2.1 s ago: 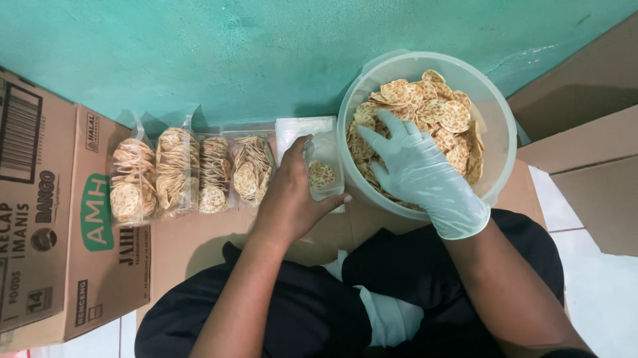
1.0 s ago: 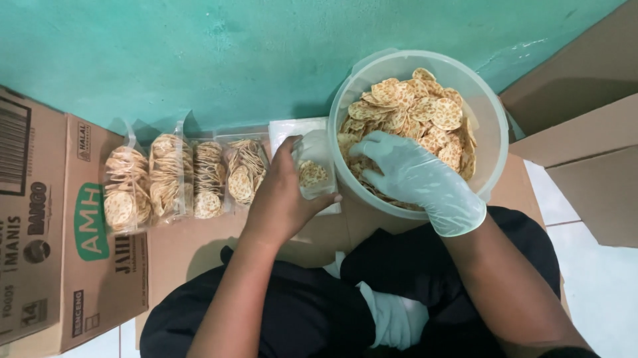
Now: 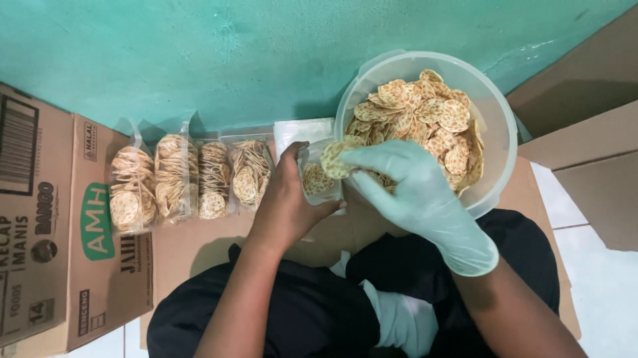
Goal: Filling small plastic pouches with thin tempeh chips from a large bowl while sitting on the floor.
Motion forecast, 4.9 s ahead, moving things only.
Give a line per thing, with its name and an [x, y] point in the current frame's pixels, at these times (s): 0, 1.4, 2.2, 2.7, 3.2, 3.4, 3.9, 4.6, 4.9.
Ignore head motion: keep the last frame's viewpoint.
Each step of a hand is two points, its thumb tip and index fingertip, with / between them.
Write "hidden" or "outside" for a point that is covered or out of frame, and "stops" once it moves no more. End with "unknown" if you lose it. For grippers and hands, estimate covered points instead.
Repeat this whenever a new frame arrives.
round tempeh chip: [338, 158] [317, 180] stops
round tempeh chip: hidden hidden hidden hidden hidden [400, 174] [369, 144] [364, 144] [339, 159]
right hand: [355, 171]/[346, 157] [335, 173]/[366, 195] [365, 169]/[362, 152] [405, 206]/[390, 169] [392, 199]/[396, 178] [390, 186]/[396, 167] [383, 157]/[384, 142] [382, 151]/[372, 141] [357, 168]/[348, 164]

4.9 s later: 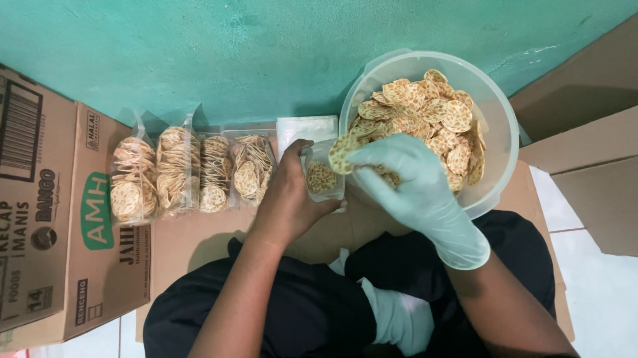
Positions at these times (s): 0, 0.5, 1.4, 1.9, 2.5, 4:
round tempeh chip: [344, 154] [321, 178] [322, 177] [322, 177] [321, 176] hidden
round tempeh chip: hidden hidden hidden hidden [363, 128] [323, 178]
right hand: [361, 164]/[353, 160] [355, 166]/[349, 151] [369, 185]/[357, 141] [372, 185]/[374, 152] [383, 149]/[372, 132] [369, 171]/[374, 145]

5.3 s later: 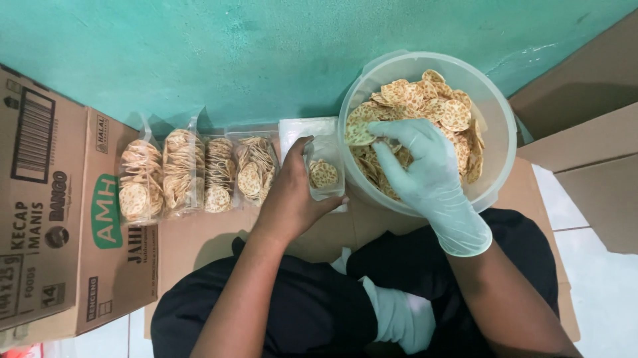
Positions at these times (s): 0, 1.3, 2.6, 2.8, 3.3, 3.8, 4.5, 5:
round tempeh chip: [360, 133] [322, 171] [322, 170] [322, 171] hidden hidden hidden hidden
round tempeh chip: hidden hidden [365, 139] [360, 143] [327, 159] [327, 160] [321, 170] [321, 170]
right hand: [377, 144]/[371, 132] [366, 170]/[369, 158] [378, 152]/[370, 145] [377, 144]/[368, 137] [362, 156]/[345, 140] [361, 168]/[338, 147] [375, 162]/[360, 141] [371, 184]/[368, 159]

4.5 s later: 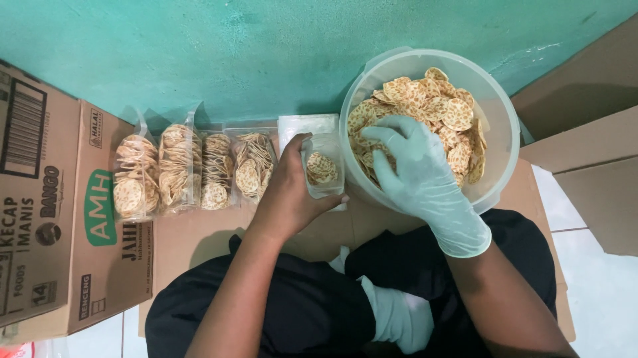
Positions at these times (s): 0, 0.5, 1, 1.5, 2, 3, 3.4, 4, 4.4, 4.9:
round tempeh chip: hidden hidden hidden [360, 143] [322, 167] [322, 167] [322, 167] [321, 165] hidden hidden
round tempeh chip: hidden hidden hidden hidden hidden hidden hidden [369, 131] [345, 142] [323, 166]
right hand: [375, 159]/[360, 138] [370, 181]/[368, 156] [379, 152]/[369, 144] [377, 144]/[370, 137] [365, 152]/[353, 130] [375, 178]/[376, 173] [377, 175]/[374, 163] [387, 149]/[372, 134] [382, 156]/[357, 149] [377, 152]/[354, 143]

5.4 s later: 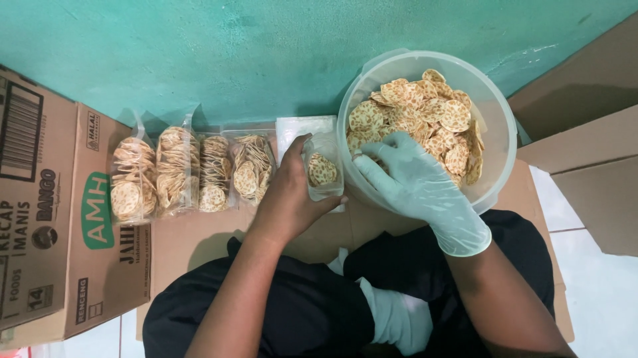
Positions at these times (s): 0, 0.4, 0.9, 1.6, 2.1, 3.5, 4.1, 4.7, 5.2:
round tempeh chip: hidden hidden [364, 143] [320, 169] [321, 169] hidden hidden hidden hidden
round tempeh chip: hidden hidden hidden hidden hidden [347, 142] [322, 169] stops
right hand: [364, 174]/[360, 149] [358, 161]/[359, 149] [392, 149]/[368, 132] [369, 159]/[346, 140] [371, 174]/[368, 158] [377, 153]/[360, 135] [366, 165]/[362, 144] [373, 174]/[372, 155] [373, 174]/[373, 163]

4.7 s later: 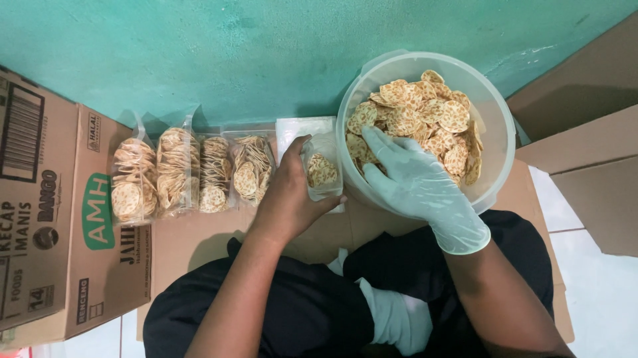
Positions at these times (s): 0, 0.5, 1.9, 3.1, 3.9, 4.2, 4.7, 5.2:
clear plastic pouch: [323, 167] [322, 168] [322, 169] [320, 169] [321, 163] [319, 163] [320, 163] [313, 158]
round tempeh chip: [362, 117] [362, 119] [318, 165] hidden hidden hidden hidden hidden
left hand: [340, 199]/[305, 137] [340, 199]/[303, 137] [339, 200]/[303, 136] [339, 199]/[305, 134] [335, 195]/[290, 130] [329, 212]/[305, 151] [323, 212]/[324, 176] [300, 190]/[306, 136]
right hand: [372, 175]/[371, 156] [372, 175]/[373, 164] [361, 175]/[337, 161] [327, 199]/[311, 172] [342, 184]/[335, 177] [372, 167]/[353, 161] [376, 177]/[352, 153] [351, 176]/[340, 151]

